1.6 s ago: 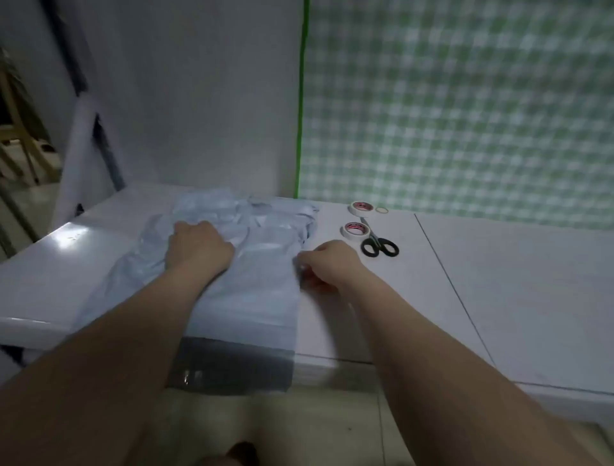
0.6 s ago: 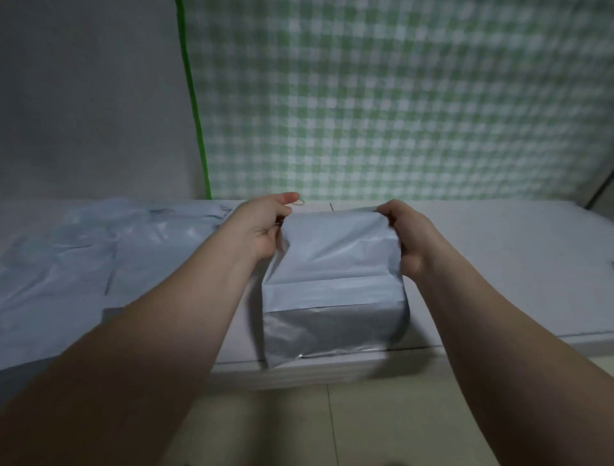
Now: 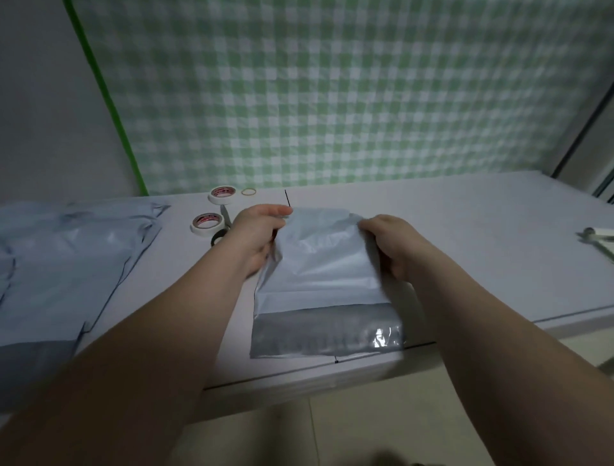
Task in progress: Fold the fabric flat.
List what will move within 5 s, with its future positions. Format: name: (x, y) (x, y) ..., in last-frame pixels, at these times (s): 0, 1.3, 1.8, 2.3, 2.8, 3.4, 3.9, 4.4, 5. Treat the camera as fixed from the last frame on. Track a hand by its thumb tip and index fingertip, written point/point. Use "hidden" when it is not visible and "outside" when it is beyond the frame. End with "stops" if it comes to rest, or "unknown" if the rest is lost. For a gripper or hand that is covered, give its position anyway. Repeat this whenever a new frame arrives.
light gray-blue plastic mailer bag: (324, 281) (329, 281) (314, 299) (310, 328) (318, 307) (323, 297) (319, 317) (321, 318) (327, 285)
left hand: (283, 228)/(293, 215) (257, 262)/(265, 241) (240, 298)/(265, 286) (272, 294)/(256, 312) (314, 270)/(316, 232) (317, 283)/(328, 254) (307, 363)/(335, 322) (288, 419)/(311, 342) (271, 265)/(287, 274)
right hand: (357, 227)/(358, 233) (413, 257)/(395, 245) (390, 310)/(365, 299) (361, 280)/(375, 304) (318, 266)/(321, 234) (327, 274)/(328, 242) (342, 338)/(334, 292) (404, 357)/(361, 319) (379, 293)/(388, 313)

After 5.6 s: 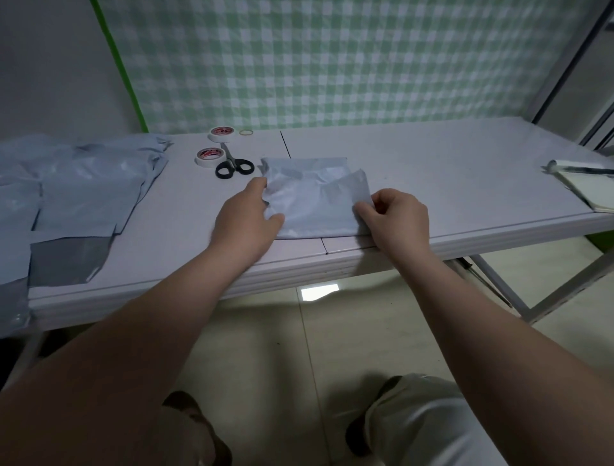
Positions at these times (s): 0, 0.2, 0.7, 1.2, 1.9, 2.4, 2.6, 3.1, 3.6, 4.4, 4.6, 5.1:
left hand: (279, 210)/(268, 188) (270, 209)/(259, 165) (253, 223)/(261, 234) (252, 228)/(269, 224) (268, 221)/(263, 226) (272, 222)/(265, 221) (270, 221)/(262, 223) (273, 223)/(274, 194) (283, 233)/(275, 199) (290, 230)/(309, 202) (344, 252)/(352, 238) (322, 258)/(323, 242)
right hand: (362, 204)/(364, 214) (363, 205)/(368, 212) (367, 207)/(373, 191) (371, 208)/(360, 202) (373, 207)/(359, 200) (279, 210)/(284, 219) (280, 213)/(279, 213) (279, 214)/(275, 203) (286, 247)/(292, 242) (351, 252)/(357, 253) (354, 256)/(357, 254) (350, 255)/(356, 259)

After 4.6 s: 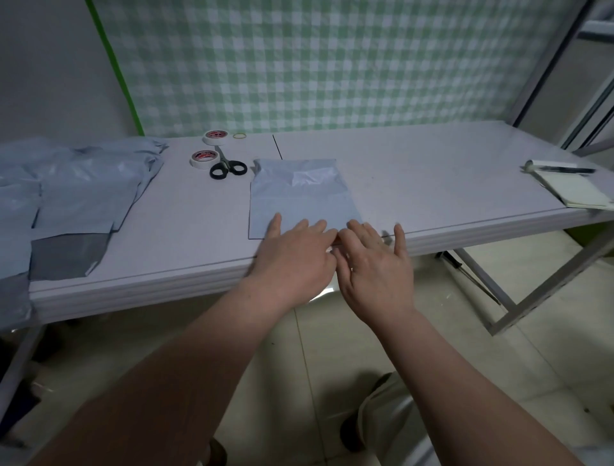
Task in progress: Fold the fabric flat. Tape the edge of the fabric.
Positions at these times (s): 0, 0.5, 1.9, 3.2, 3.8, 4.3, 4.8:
light gray-blue plastic mailer bag: (301, 197) (299, 203) (285, 208) (282, 168) stops
white tape roll with red core: (203, 159) (203, 159) (203, 159) (203, 159) (217, 147) (230, 136) (294, 166)
left hand: (332, 245)/(340, 233) (311, 250)/(312, 236) (307, 260)/(310, 249) (293, 231)/(282, 194) (209, 157)/(218, 158) (237, 143)/(233, 149) (283, 182)/(291, 157)
right hand: (342, 249)/(345, 247) (338, 248)/(344, 252) (324, 260)/(315, 239) (307, 219)/(321, 192) (299, 174)/(316, 188) (284, 151)/(281, 143) (306, 151)/(299, 161)

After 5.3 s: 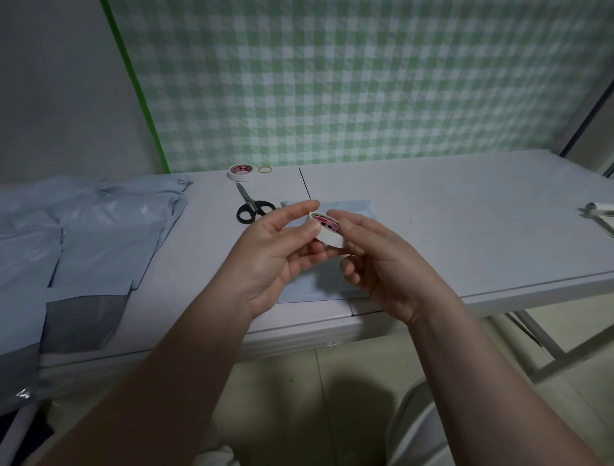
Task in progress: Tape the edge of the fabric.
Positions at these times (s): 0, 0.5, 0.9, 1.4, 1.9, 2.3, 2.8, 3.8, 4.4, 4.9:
white tape roll with red core: (327, 230) (323, 235) (328, 229) (327, 221) (324, 226) (320, 230) (316, 250) (322, 230) (329, 227) (322, 234)
left hand: (320, 225)/(323, 205) (318, 218)/(319, 230) (311, 206)/(334, 220) (317, 218)/(331, 222) (317, 227)/(322, 229) (313, 228)/(320, 228) (318, 236)/(324, 240) (302, 222)/(315, 220) (305, 216)/(312, 209) (296, 228)/(296, 220)
right hand: (335, 222)/(320, 218) (334, 223)/(332, 240) (340, 220)/(333, 236) (328, 240)/(315, 223) (327, 230)/(320, 230) (330, 227)/(326, 228) (337, 251)/(326, 246) (320, 237)/(321, 230) (322, 233)/(319, 226) (310, 239)/(305, 229)

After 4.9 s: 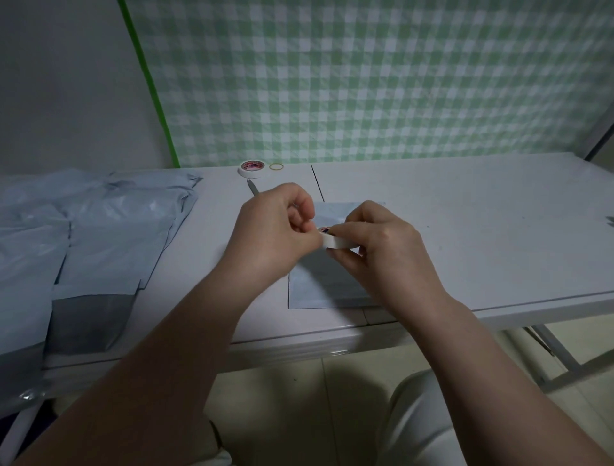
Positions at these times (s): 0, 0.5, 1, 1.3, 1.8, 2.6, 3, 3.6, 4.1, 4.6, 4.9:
white tape roll with red core: (339, 239) (340, 237) (344, 231) (347, 213) (361, 193) (338, 225) (338, 226) (334, 227) stops
left hand: (310, 231)/(312, 223) (316, 239)/(307, 222) (322, 218)/(325, 224) (313, 207)/(323, 215) (287, 190)/(294, 201) (290, 232)/(282, 240) (292, 231)/(284, 238) (290, 232)/(285, 241) (289, 234)/(285, 244) (285, 230)/(287, 235) (289, 231)/(282, 228)
right hand: (326, 243)/(320, 233) (324, 236)/(327, 241) (330, 232)/(330, 227) (351, 186)/(337, 217) (324, 193)/(362, 212) (315, 224)/(330, 227) (317, 224)/(329, 230) (313, 228)/(327, 234) (316, 228)/(327, 234) (316, 232)/(328, 237) (315, 233)/(328, 239)

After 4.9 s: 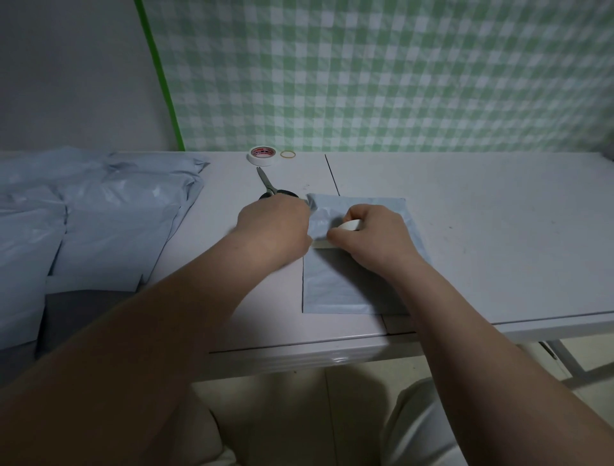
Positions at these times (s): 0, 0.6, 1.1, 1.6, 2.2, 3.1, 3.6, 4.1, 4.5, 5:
white tape roll with red core: (350, 227) (348, 229) (352, 236) (353, 232) (341, 227) (370, 233) (366, 234) (366, 232) (366, 232) (387, 233)
left hand: (302, 227)/(296, 223) (336, 270)/(320, 231) (348, 268)/(326, 227) (357, 276)/(325, 230) (353, 274)/(328, 225) (358, 273)/(325, 229) (366, 267)/(340, 233) (376, 274)/(346, 245) (374, 278)/(344, 244) (376, 279)/(345, 243)
right hand: (331, 230)/(346, 238) (319, 232)/(343, 236) (348, 238)/(351, 232) (353, 230)/(356, 232) (343, 224)/(341, 215) (389, 229)/(371, 218) (387, 233)/(369, 217) (380, 230)/(374, 203) (377, 229)/(374, 205) (415, 234)/(394, 202)

